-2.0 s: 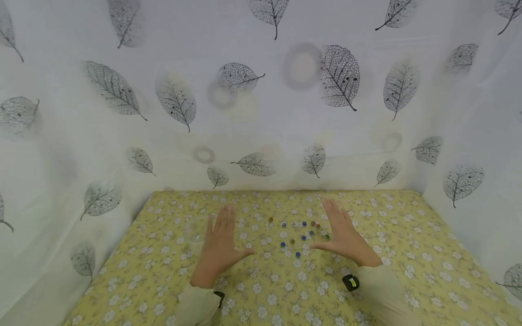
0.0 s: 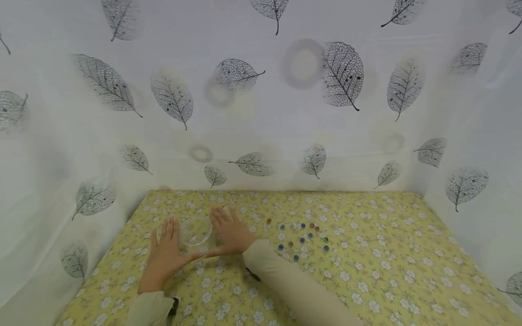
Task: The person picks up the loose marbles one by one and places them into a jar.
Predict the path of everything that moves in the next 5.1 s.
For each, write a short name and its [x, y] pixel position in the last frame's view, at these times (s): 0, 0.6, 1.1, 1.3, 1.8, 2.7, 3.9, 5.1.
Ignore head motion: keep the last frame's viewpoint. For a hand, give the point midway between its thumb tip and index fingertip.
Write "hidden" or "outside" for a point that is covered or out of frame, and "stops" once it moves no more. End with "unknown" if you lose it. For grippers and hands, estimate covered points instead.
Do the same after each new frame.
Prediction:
clear round plastic jar: [197, 234] [197, 233] [207, 230] [216, 230] [236, 243] [253, 258] stops
left hand: [187, 235] [190, 234] [201, 231] [208, 232] [229, 246] [246, 257] [246, 248] [246, 251]
right hand: [206, 235] [205, 234] [215, 230] [221, 230] [241, 245] [261, 258] [296, 228] [328, 235]

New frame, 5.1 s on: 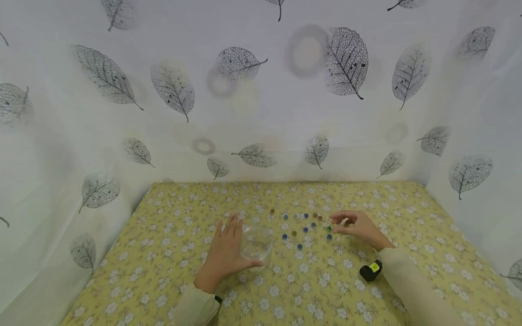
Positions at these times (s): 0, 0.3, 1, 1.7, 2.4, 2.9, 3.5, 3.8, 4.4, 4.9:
teal blue glass marble: [329, 237] [329, 237] [329, 237] [329, 238] [330, 228] [322, 217] [285, 222] [276, 225] [269, 229] [264, 233]
right hand: [332, 224] [332, 235] [328, 240] [329, 241] [330, 232] [320, 219] [284, 224] [274, 228] [268, 232] [262, 236]

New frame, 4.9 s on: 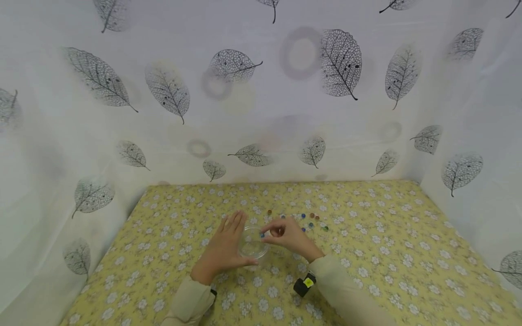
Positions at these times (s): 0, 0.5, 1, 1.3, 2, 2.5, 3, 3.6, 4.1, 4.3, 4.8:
right hand: [260, 237] [259, 239] [259, 239] [260, 237] [261, 234] [279, 221] [304, 213] [320, 216] [324, 223] [324, 225] [324, 229]

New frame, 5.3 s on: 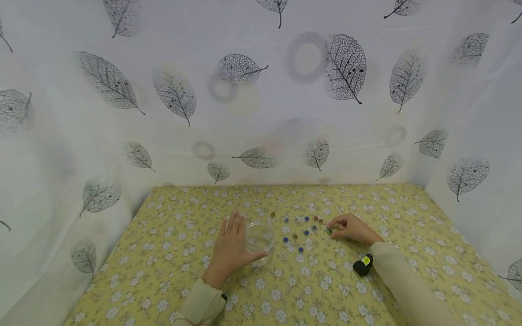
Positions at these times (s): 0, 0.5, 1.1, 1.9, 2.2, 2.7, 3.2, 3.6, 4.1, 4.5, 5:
green glass marble: [329, 231] [330, 231] [330, 231] [328, 223] [324, 218] [317, 215] [297, 218] [283, 222] [273, 226] [270, 226] [268, 226]
right hand: [328, 234] [329, 234] [329, 234] [327, 226] [324, 221] [316, 217] [295, 220] [281, 224] [271, 228] stops

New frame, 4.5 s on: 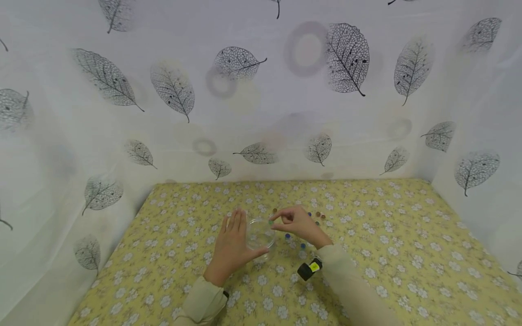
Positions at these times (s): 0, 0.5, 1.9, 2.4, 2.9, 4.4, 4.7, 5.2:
green glass marble: [271, 223] [269, 223] hidden [252, 239] [252, 239] hidden hidden hidden
right hand: [270, 225] [269, 225] [281, 218] [296, 218] [307, 220] [316, 227] stops

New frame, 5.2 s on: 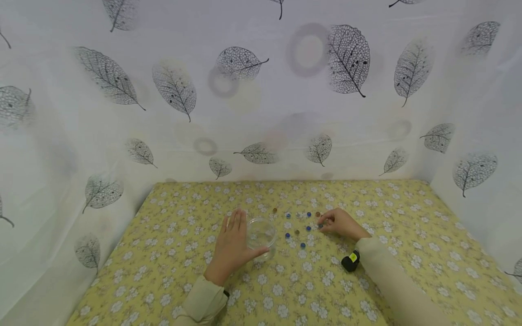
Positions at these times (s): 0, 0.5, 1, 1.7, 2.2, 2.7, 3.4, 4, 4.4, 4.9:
blue glass marble: [320, 225] [319, 221] [310, 214] [286, 218] [275, 225] [272, 227] [269, 228] [249, 241] stops
right hand: [318, 229] [318, 224] [312, 217] [283, 220] [272, 228] [269, 229] [269, 230] [270, 229] [283, 220] [307, 210]

